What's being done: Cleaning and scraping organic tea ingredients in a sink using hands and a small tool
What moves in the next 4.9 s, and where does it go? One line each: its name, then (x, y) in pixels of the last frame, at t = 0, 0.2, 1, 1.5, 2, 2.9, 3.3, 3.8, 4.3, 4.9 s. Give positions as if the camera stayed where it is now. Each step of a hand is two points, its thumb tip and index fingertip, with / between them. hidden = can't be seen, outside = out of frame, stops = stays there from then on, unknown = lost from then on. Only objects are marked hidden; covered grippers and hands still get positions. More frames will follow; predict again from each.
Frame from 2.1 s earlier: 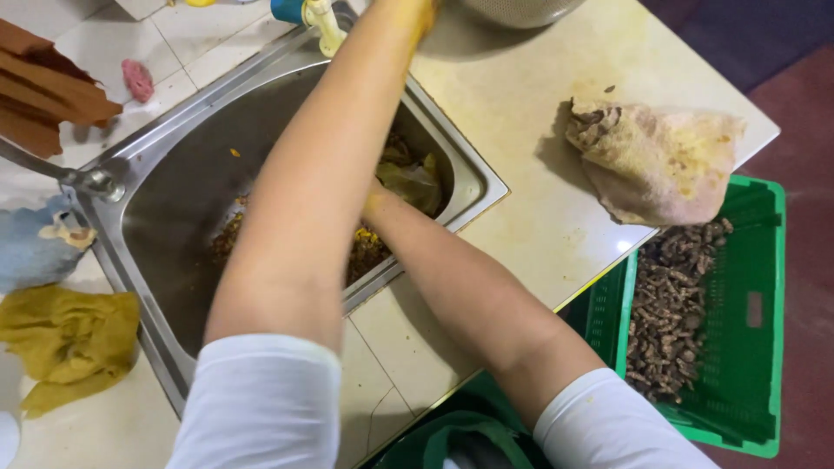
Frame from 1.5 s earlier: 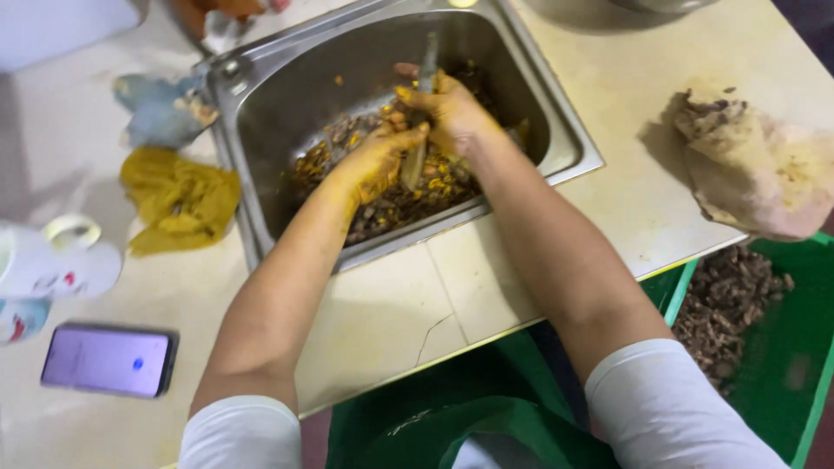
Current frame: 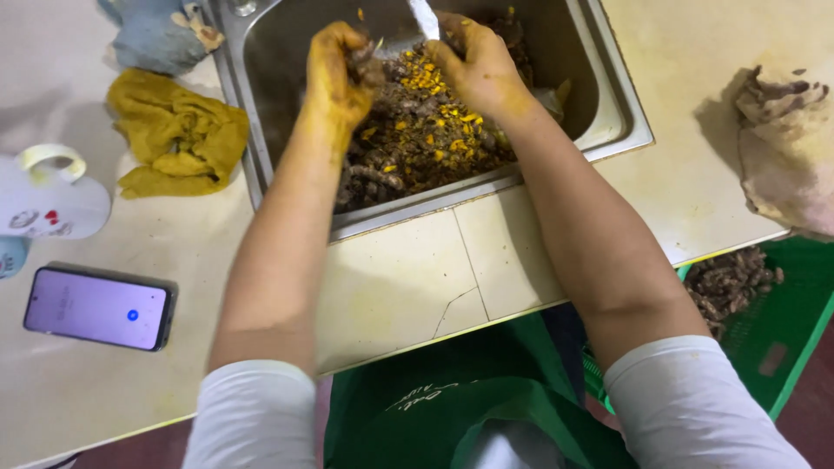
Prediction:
small kitchen knife: (430, 31) (406, 52) (405, 74) (443, 47) (448, 37) (429, 27) (423, 39) (393, 76) (418, 53) (422, 50)
small turmeric root: (366, 63) (375, 55) (380, 53) (417, 46) (423, 55) (415, 49) (411, 48) (391, 55) (393, 46) (395, 48)
left hand: (362, 43)/(355, 44) (368, 38)/(377, 26) (333, 4)/(410, 7) (414, 16)/(433, 5) (425, 36)/(421, 46) (416, 32)/(422, 6) outside/(386, 2) (326, 7)/(403, 23) (329, 1)/(398, 10) outside/(408, 16)
right hand: (427, 47)/(424, 21) (411, 64)/(397, 34) (394, 78)/(408, 55) (411, 65)/(421, 56) (428, 81)/(450, 75) (433, 37)/(445, 51) (427, 53)/(443, 36) (427, 110)/(423, 117) (424, 69)/(434, 83) (416, 62)/(431, 81)

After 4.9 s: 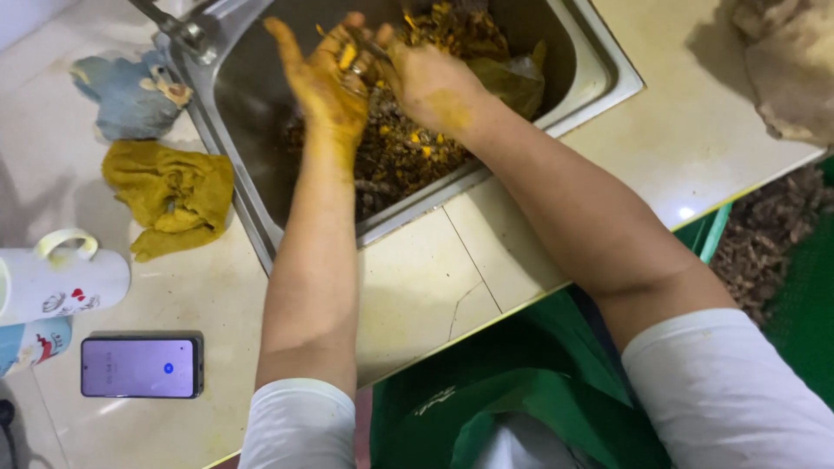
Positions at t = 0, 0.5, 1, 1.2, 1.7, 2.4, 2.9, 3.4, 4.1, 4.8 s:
small kitchen knife: (377, 51) (376, 55) (373, 63) (392, 26) (377, 57) (364, 54) (381, 47) (378, 53) stops
small turmeric root: (349, 56) (350, 44) (345, 34) (366, 27) (359, 53) (350, 52) (371, 54) (361, 52) (360, 50) (354, 50)
left hand: (267, 26)/(356, 20) (290, 21)/(364, 20) (306, 14)/(349, 11) (358, 34)/(358, 8) (290, 21)/(361, 16) (269, 27)/(351, 19) (313, 14)/(382, 14) (287, 22)/(352, 17) (270, 28)/(351, 24) (255, 36)/(345, 23)
right hand: (374, 65)/(394, 79) (379, 81)/(400, 96) (372, 82)/(401, 100) (391, 43)/(407, 59) (381, 72)/(400, 78) (364, 71)/(386, 83) (387, 63)/(405, 70) (392, 77)/(396, 86) (391, 86)/(395, 82) (387, 78)/(398, 85)

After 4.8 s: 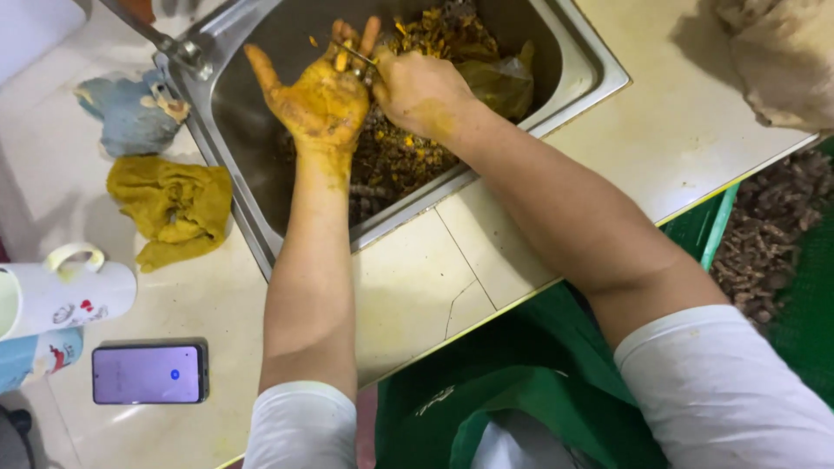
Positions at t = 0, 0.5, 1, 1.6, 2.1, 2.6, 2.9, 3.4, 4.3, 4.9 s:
small kitchen knife: (364, 60) (359, 89) (353, 90) (367, 68) (377, 57) (408, 68) (398, 79) (411, 73) (349, 84) (351, 80)
small turmeric root: (343, 57) (335, 57) (324, 57) (344, 58) (346, 51) (370, 46) (361, 67) (364, 61) (332, 84) (338, 73)
left hand: (246, 50)/(332, 32) (243, 43)/(326, 24) (277, 38)/(290, 6) (309, 35)/(292, 4) (314, 37)/(300, 0) (328, 36)/(335, 0) (307, 42)/(345, 16) (313, 40)/(344, 6) (231, 58)/(297, 32) (269, 42)/(326, 13)
right hand: (376, 83)/(388, 90) (370, 105)/(386, 113) (371, 103)/(378, 111) (383, 96)/(387, 100) (369, 75)/(376, 70) (354, 47)/(376, 37) (345, 72)/(373, 57) (352, 62)/(369, 53) (383, 108)/(374, 112) (374, 104)/(372, 104)

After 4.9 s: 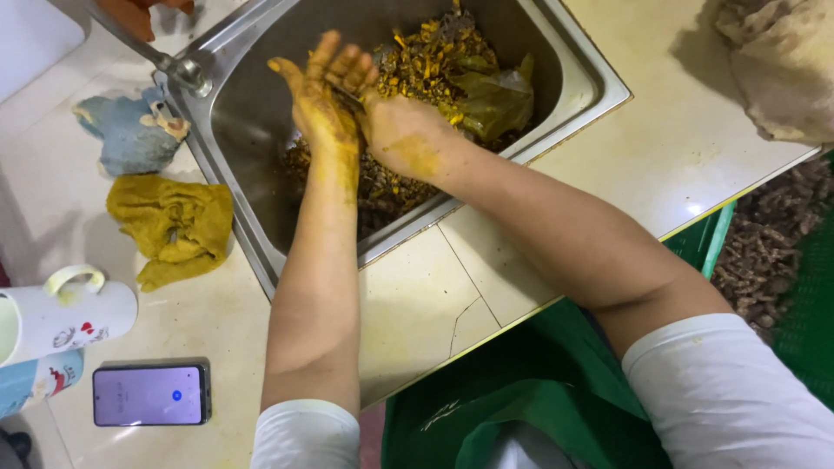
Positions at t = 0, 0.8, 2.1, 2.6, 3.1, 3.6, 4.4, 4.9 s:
small kitchen knife: (352, 99) (389, 70) (362, 80) (356, 85) (357, 79) (362, 78) (358, 83) (354, 88)
small turmeric root: (339, 91) (368, 70) (347, 88) (340, 88) (341, 83) (347, 83) (341, 85) (340, 91)
left hand: (270, 63)/(326, 34) (329, 80)/(361, 26) (290, 56)/(356, 53) (286, 68)/(342, 67) (280, 70)/(346, 58) (285, 60)/(350, 49) (290, 62)/(353, 67) (294, 66)/(341, 79)
right hand: (374, 123)/(373, 122) (362, 84)/(369, 89) (364, 90)/(393, 117) (376, 107)/(381, 110) (371, 103)/(384, 119) (363, 98)/(382, 115) (352, 93)/(357, 93) (365, 104)/(378, 102)

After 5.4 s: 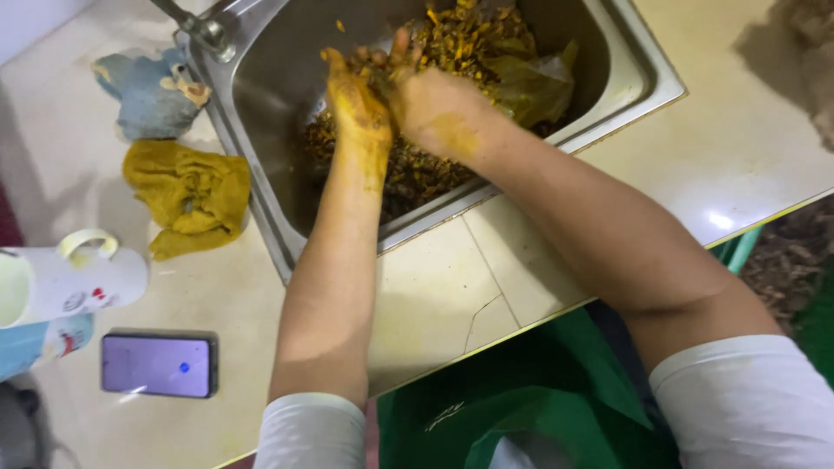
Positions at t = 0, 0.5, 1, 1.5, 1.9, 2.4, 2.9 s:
small kitchen knife: (383, 83) (381, 64) (407, 56) (431, 17) (397, 30) (394, 29) (396, 17)
small turmeric root: (371, 76) (382, 48) (403, 43) (412, 29) (390, 32) (386, 37) (391, 26)
left hand: (326, 49)/(365, 53) (360, 43)/(373, 35) (403, 50)/(389, 40) (402, 36)/(398, 11) (392, 39)/(380, 15) (395, 43)/(383, 13) (399, 44)/(379, 11)
right hand: (400, 97)/(411, 108) (383, 87)/(415, 84) (400, 76)/(424, 88) (415, 21)/(437, 48) (404, 44)/(410, 11) (400, 42)/(406, 30) (401, 31)/(398, 15)

